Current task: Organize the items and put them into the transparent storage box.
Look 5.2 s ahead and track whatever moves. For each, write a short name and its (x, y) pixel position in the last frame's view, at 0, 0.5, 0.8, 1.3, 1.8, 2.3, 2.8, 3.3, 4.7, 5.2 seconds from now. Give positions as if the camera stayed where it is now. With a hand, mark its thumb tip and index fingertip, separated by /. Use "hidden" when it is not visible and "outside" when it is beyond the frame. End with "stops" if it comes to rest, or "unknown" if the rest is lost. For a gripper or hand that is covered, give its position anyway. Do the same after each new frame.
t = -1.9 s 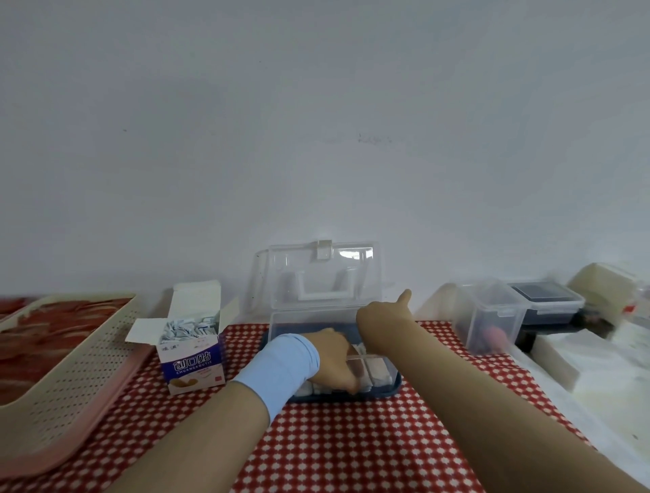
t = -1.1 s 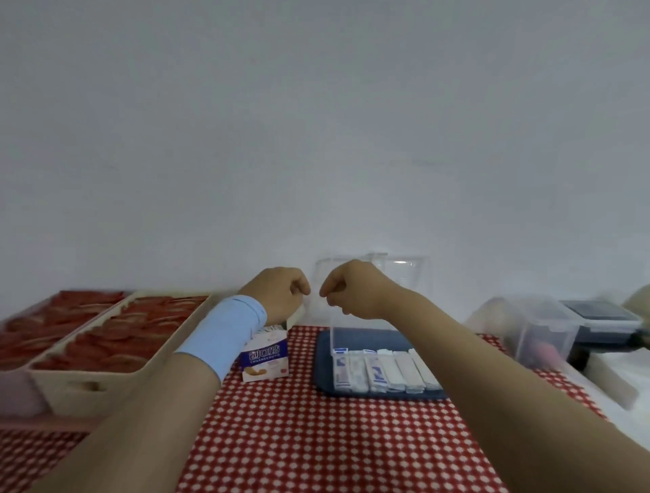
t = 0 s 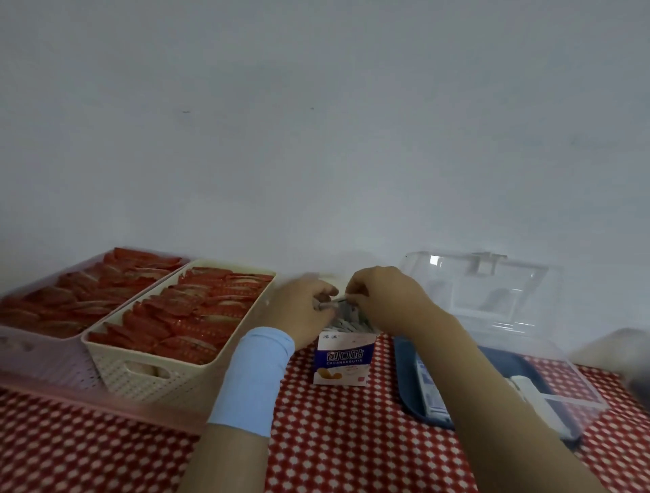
stack of blue-and-white wrapped bandages: (340, 302) (368, 289) (357, 288) (352, 290) (356, 287) (358, 308) (419, 292) (473, 316) (441, 395) (446, 399)
left hand: (334, 303)/(339, 289) (340, 289)/(343, 281) (351, 269)/(356, 282) (352, 264)/(363, 276) (355, 271)/(371, 278) (357, 296)/(371, 303) (400, 300)/(404, 297) (451, 322)/(447, 313) (434, 336)/(429, 352) (339, 284)/(350, 285)
right hand: (347, 295)/(345, 294) (381, 264)/(373, 267) (372, 262)/(361, 262) (355, 264)/(359, 246) (338, 321)/(356, 279) (369, 284)/(364, 290) (419, 278)/(411, 270) (463, 306)/(453, 306) (444, 373)/(447, 362) (432, 279)/(413, 279)

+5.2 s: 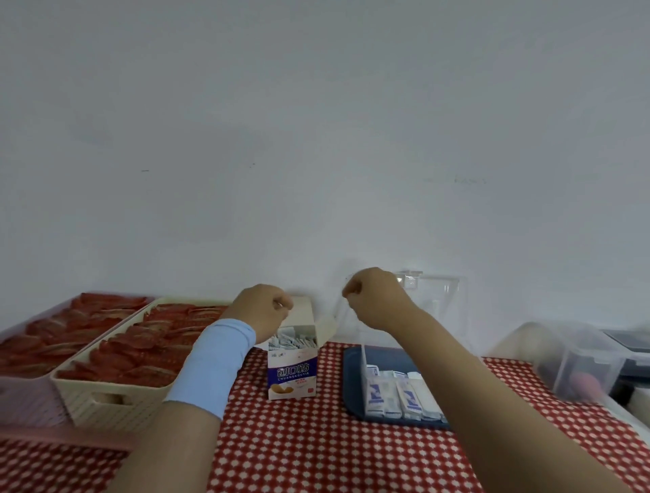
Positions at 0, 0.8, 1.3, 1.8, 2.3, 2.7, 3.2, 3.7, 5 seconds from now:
stack of blue-and-white wrapped bandages: hidden hidden (277, 324) (281, 317) (272, 306) (278, 295) (273, 297) (270, 293) (282, 324)
left hand: (282, 307)/(293, 307) (268, 327)/(277, 315) (284, 327)/(285, 321) (285, 312)/(289, 316) (267, 295)/(271, 301) (268, 284)/(276, 285) (275, 287)/(286, 290) (276, 287)/(280, 291) (290, 314)/(304, 316)
right hand: (358, 296)/(346, 297) (284, 326)/(282, 329) (290, 322)/(286, 321) (293, 313)/(288, 297) (288, 313)/(289, 288) (291, 291)/(282, 295) (283, 298)/(278, 294) (282, 292)/(290, 284) (297, 309)/(288, 307)

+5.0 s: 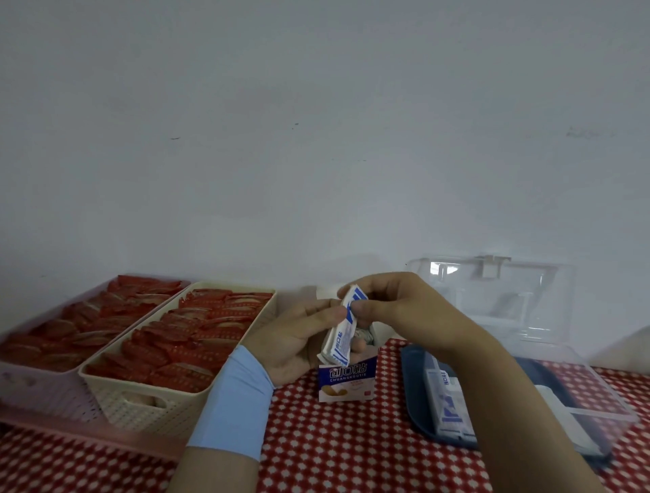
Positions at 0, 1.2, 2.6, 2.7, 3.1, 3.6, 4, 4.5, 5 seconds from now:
stack of blue-and-white wrapped bandages: (342, 326) (496, 320) hidden hidden (487, 420) stops
left hand: (347, 310)/(363, 312) (457, 325)/(454, 316) (469, 412)/(442, 406) (470, 410)/(437, 414) (473, 398)/(474, 386) (325, 312)/(342, 309) (319, 319)/(338, 309) (338, 321)/(354, 316) (330, 322)/(341, 309)
right hand: (354, 304)/(343, 300) (478, 300)/(470, 301) (461, 375)/(473, 372) (462, 378)/(472, 368) (467, 371)/(485, 378) (376, 307)/(366, 308) (359, 330)/(362, 326) (358, 326)/(347, 308) (356, 327)/(339, 321)

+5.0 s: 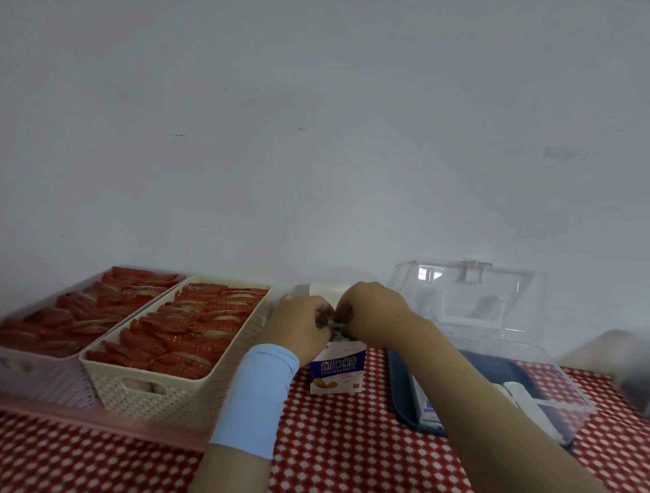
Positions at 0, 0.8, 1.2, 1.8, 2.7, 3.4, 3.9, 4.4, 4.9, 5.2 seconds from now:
stack of blue-and-white wrapped bandages: (336, 325) (352, 304) (356, 314) (348, 305) (475, 328) (493, 385) (480, 407) (485, 404) (487, 412) hidden
left hand: (324, 318)/(335, 306) (353, 283)/(357, 296) (355, 292)/(373, 298) (347, 283)/(369, 285) (450, 323)/(451, 317) (469, 390)/(442, 404) (462, 401)/(427, 405) (468, 379)/(465, 370) (478, 398)/(469, 398) (478, 405)/(460, 410)
right hand: (348, 324)/(331, 317) (366, 284)/(355, 277) (357, 290)/(348, 262) (334, 344)/(356, 315) (465, 303)/(463, 307) (488, 367)/(479, 363) (463, 381)/(462, 374) (464, 373)/(466, 361) (487, 370)/(484, 363) (484, 385)/(486, 380)

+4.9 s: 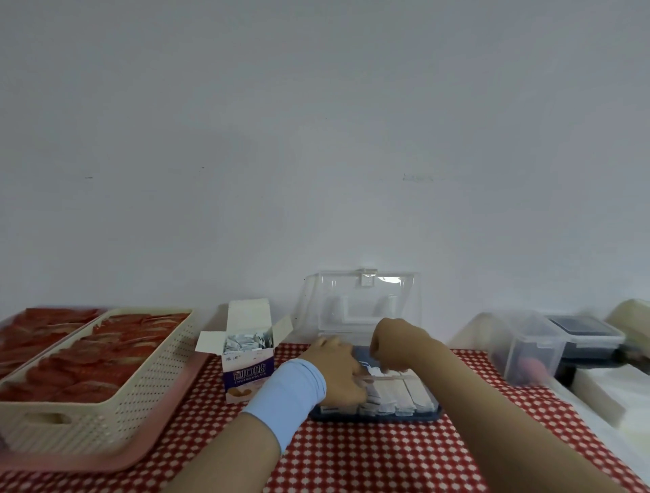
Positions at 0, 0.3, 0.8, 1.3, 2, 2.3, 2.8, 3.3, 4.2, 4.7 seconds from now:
stack of white wrapped bandages: hidden hidden hidden hidden hidden (244, 339) (240, 314) (219, 320) (217, 312) (245, 314)
left hand: (360, 382)/(361, 384) (361, 388)/(348, 395) (359, 376)/(364, 371) (229, 327)/(242, 325) (232, 337)/(245, 320) (244, 332)/(248, 328) (241, 298)/(244, 306) (222, 301)/(232, 304) (227, 299)/(218, 304) (240, 296)/(261, 299)
right hand: (380, 359)/(380, 354) (379, 373)/(382, 369) (376, 365)/(380, 361) (269, 311)/(260, 313) (251, 331)/(250, 335) (245, 336)/(242, 333) (257, 283)/(249, 287) (247, 313)/(241, 311) (259, 304)/(254, 306) (256, 282)/(242, 284)

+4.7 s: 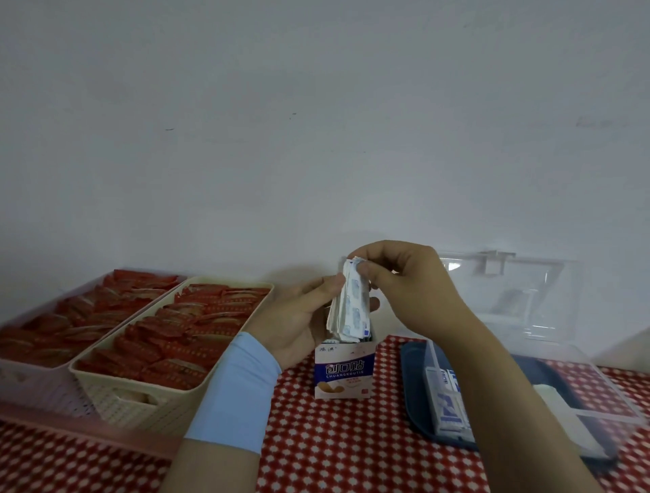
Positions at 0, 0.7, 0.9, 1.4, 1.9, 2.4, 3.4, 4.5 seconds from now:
stack of white wrapped bandages: (349, 300) (339, 294) (339, 292) (337, 310) (345, 312) (418, 299) (544, 382) (534, 413)
left hand: (345, 277)/(364, 282) (334, 275)/(357, 278) (336, 278)/(359, 281) (341, 293)/(362, 294) (347, 309)/(365, 309) (410, 310)/(411, 315) (519, 399)/(474, 410) (521, 412)/(498, 379)
right hand: (363, 261)/(350, 262) (325, 341)/(349, 305) (321, 344)/(346, 303) (350, 280)/(338, 261) (363, 287)/(353, 293) (424, 284)/(413, 286) (537, 365)/(537, 372) (531, 373)/(543, 377)

